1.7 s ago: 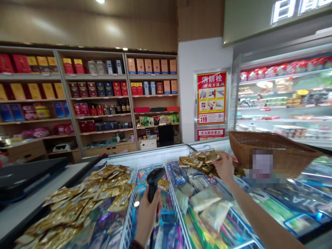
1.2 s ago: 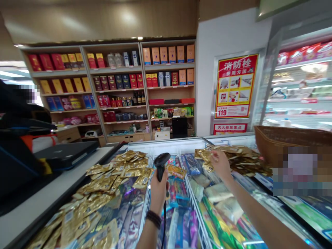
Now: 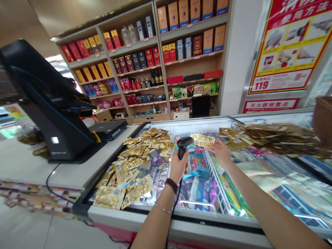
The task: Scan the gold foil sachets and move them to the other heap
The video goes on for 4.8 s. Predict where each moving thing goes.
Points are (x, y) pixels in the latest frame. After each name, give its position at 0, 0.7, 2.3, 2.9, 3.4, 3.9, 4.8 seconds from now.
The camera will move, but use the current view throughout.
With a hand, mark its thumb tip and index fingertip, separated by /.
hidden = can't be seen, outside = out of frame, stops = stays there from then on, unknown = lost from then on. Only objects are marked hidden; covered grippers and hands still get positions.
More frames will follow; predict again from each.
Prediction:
black handheld barcode scanner: (183, 145) (188, 148) (190, 142) (125, 150) (128, 153) (128, 154) (153, 133)
gold foil sachet: hidden hidden hidden (161, 145) (163, 145) (159, 148) (204, 140)
left hand: (190, 149)/(185, 155) (196, 152)/(189, 157) (198, 144)/(192, 152) (132, 148)/(129, 157) (134, 150)/(132, 160) (134, 150)/(132, 160) (161, 130)/(157, 140)
right hand: (206, 140)/(211, 142) (208, 139)/(212, 141) (247, 134)/(247, 130) (162, 148)/(162, 143) (162, 147)/(166, 143) (160, 150)/(162, 151) (206, 137)/(210, 139)

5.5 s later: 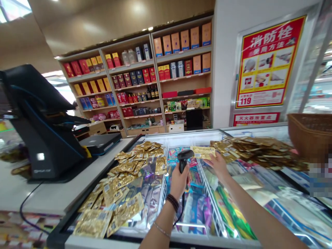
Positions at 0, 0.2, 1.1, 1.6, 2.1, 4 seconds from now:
black handheld barcode scanner: (184, 158) (186, 159) (185, 160) (194, 158) (190, 156) (169, 157)
gold foil sachet: (203, 152) (204, 152) (206, 152) (251, 141) hidden hidden
gold foil sachet: (161, 165) (161, 165) (161, 165) (161, 165) (161, 165) (198, 158)
left hand: (191, 161)/(186, 168) (194, 163)/(189, 170) (193, 162)/(187, 171) (202, 161)/(195, 170) (199, 159)/(192, 167) (178, 158)/(171, 165)
right hand: (207, 152)/(209, 152) (207, 151)/(209, 153) (212, 151)/(213, 152) (257, 136)/(265, 142) (261, 145)/(261, 141) (202, 157)/(206, 156)

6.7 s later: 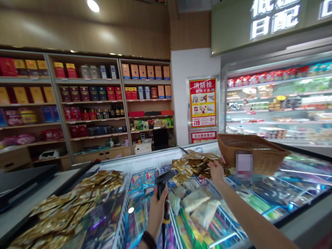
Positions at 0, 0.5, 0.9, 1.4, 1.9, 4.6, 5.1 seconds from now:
black handheld barcode scanner: (163, 182) (99, 187) outside (47, 220) (82, 209) (145, 191) (137, 189)
gold foil sachet: hidden hidden hidden (99, 216) (146, 199) hidden (197, 156)
left hand: (169, 184)/(165, 193) (108, 186)/(104, 198) (8, 231)/(3, 246) (61, 216)/(57, 233) (92, 208)/(87, 224) (152, 194)/(148, 205) (146, 192)/(141, 203)
right hand: (207, 160)/(208, 159) (142, 180)/(145, 174) unknown

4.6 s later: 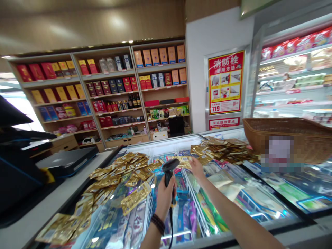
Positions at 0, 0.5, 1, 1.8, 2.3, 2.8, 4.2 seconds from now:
black handheld barcode scanner: (169, 169) (161, 167) (166, 169) (112, 179) (126, 178) (170, 164) (176, 166)
gold foil sachet: (136, 198) (136, 198) (136, 198) (128, 196) (160, 176) (184, 163) (185, 161)
left hand: (176, 172)/(172, 181) (170, 170)/(165, 178) (172, 171)/(168, 180) (121, 173)/(117, 186) (135, 175)/(129, 187) (178, 165)/(172, 172) (184, 168)/(179, 175)

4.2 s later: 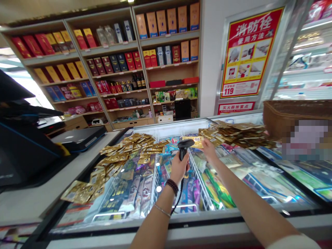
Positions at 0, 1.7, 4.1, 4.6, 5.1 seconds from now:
black handheld barcode scanner: (184, 147) (192, 144) (159, 145) (180, 147) (183, 148)
gold foil sachet: hidden hidden (182, 146) (191, 141) (191, 142)
left hand: (192, 149)/(186, 156) (200, 145)/(194, 153) (166, 144)/(161, 153) (189, 147)/(182, 154) (191, 150)/(185, 155)

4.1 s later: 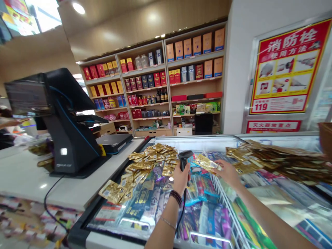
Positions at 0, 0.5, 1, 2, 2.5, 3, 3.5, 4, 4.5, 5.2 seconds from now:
black handheld barcode scanner: (184, 159) (209, 164) (212, 166) (211, 165) (214, 162) (175, 156) (155, 162) (161, 164) (197, 162) (199, 166)
gold foil sachet: (207, 164) (219, 160) (218, 161) (233, 156) (276, 155) hidden hidden hidden hidden hidden
gold foil sachet: hidden (183, 163) (183, 163) (183, 163) (183, 163) (183, 163) (178, 163) (181, 162) (220, 157) (218, 157)
left hand: (192, 159)/(186, 167) (220, 167)/(210, 173) (222, 170)/(214, 175) (220, 170)/(212, 179) (226, 167)/(215, 175) (183, 158)/(177, 166) (163, 161)/(158, 170) (169, 162)/(163, 171) (207, 165)/(199, 173) (210, 170)/(202, 177)
right hand: (211, 167)/(212, 164) (223, 155)/(225, 159) (222, 156)/(223, 159) (239, 153)/(244, 158) (282, 156)/(281, 154) (219, 156)/(218, 154) (178, 164)/(184, 162) (182, 162)/(187, 160) (219, 156)/(222, 160) (219, 157)/(221, 160)

